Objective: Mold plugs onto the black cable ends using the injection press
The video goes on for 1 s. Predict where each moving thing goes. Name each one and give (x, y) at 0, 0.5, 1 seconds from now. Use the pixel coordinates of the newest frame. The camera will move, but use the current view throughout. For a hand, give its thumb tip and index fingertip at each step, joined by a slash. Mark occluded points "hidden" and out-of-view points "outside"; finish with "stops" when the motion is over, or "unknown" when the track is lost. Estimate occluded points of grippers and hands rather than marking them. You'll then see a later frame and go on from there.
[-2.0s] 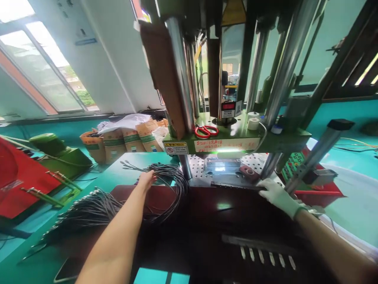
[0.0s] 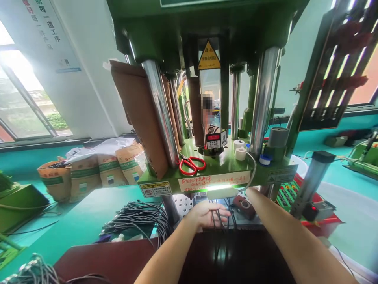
left hand: (222, 205)/(224, 209) (219, 203)/(221, 205) (210, 196)/(209, 199)

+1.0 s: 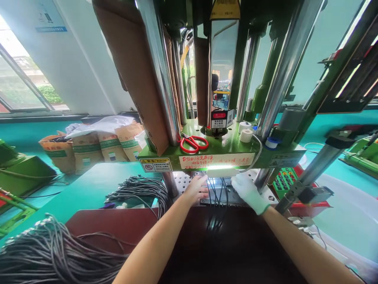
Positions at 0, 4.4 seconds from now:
right hand: (231, 182)/(228, 178) (216, 176)/(216, 174)

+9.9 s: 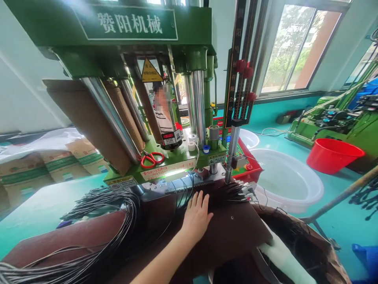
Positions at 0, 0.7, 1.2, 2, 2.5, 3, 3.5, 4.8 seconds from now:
black cables with silver connectors: (230, 194) (228, 194) (231, 201) (233, 223) (241, 226) (233, 219) (222, 236) (229, 233)
left hand: (208, 213)/(209, 197) (208, 197)/(209, 198) (205, 208)/(206, 210) outside/(203, 276) (193, 250)/(192, 258) (206, 273)/(197, 283) (228, 260)/(227, 257) (236, 227)/(237, 233)

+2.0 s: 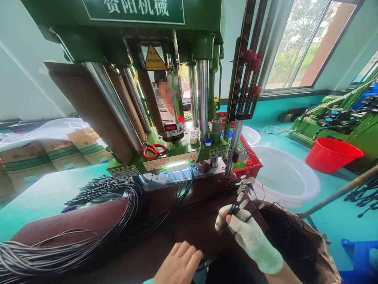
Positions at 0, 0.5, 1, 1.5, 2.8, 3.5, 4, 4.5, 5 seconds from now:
metal connector jig bar: hidden hidden hidden hidden hidden hidden (184, 179) (197, 185) (225, 197)
black cables with silver connectors: (232, 213) (240, 215) (232, 209) (221, 223) (228, 221) (228, 248) (205, 213) (197, 215) (218, 217)
left hand: (195, 268)/(201, 259) (192, 236)/(191, 242) (204, 256)/(196, 265) (226, 244)/(224, 242) (234, 216)/(235, 222) (231, 223)/(236, 234) (212, 207)/(212, 215) (202, 210)/(201, 218) (228, 213)/(222, 222)
right hand: (228, 216)/(221, 214) (245, 222)/(238, 208) (232, 202)/(224, 195) (223, 223)/(210, 211) (230, 204)/(214, 196) (214, 219)/(201, 213) (205, 184)/(198, 179) (213, 191)/(211, 191) (234, 205)/(229, 211)

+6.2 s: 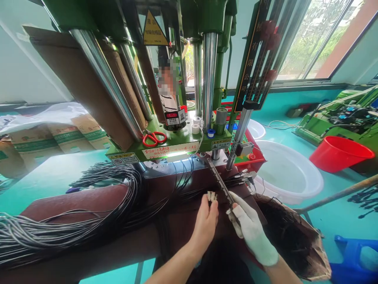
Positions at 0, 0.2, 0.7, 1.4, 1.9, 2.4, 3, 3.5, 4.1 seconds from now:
metal connector jig bar: (225, 190) (223, 190) (221, 191) (220, 193) (219, 193) (219, 194) (218, 199) (216, 201) (213, 205)
black cables with silver connectors: (211, 204) (215, 207) (212, 206) (208, 202) (208, 204) (202, 200) (202, 205) (198, 205) (196, 207)
left hand: (220, 200)/(216, 205) (224, 201)/(218, 209) (224, 202)/(218, 210) (213, 196)/(214, 204) (217, 198)/(213, 206) (206, 194)/(209, 203) (211, 198)/(208, 212) (202, 195)/(199, 212) (203, 197)/(197, 214)
right hand: (234, 203)/(229, 193) (234, 202)/(227, 193) (232, 203)/(225, 194) (230, 204)/(225, 194) (231, 203)/(225, 194) (230, 204)/(225, 195) (229, 207)/(223, 197) (228, 209)/(221, 200) (227, 213)/(220, 203)

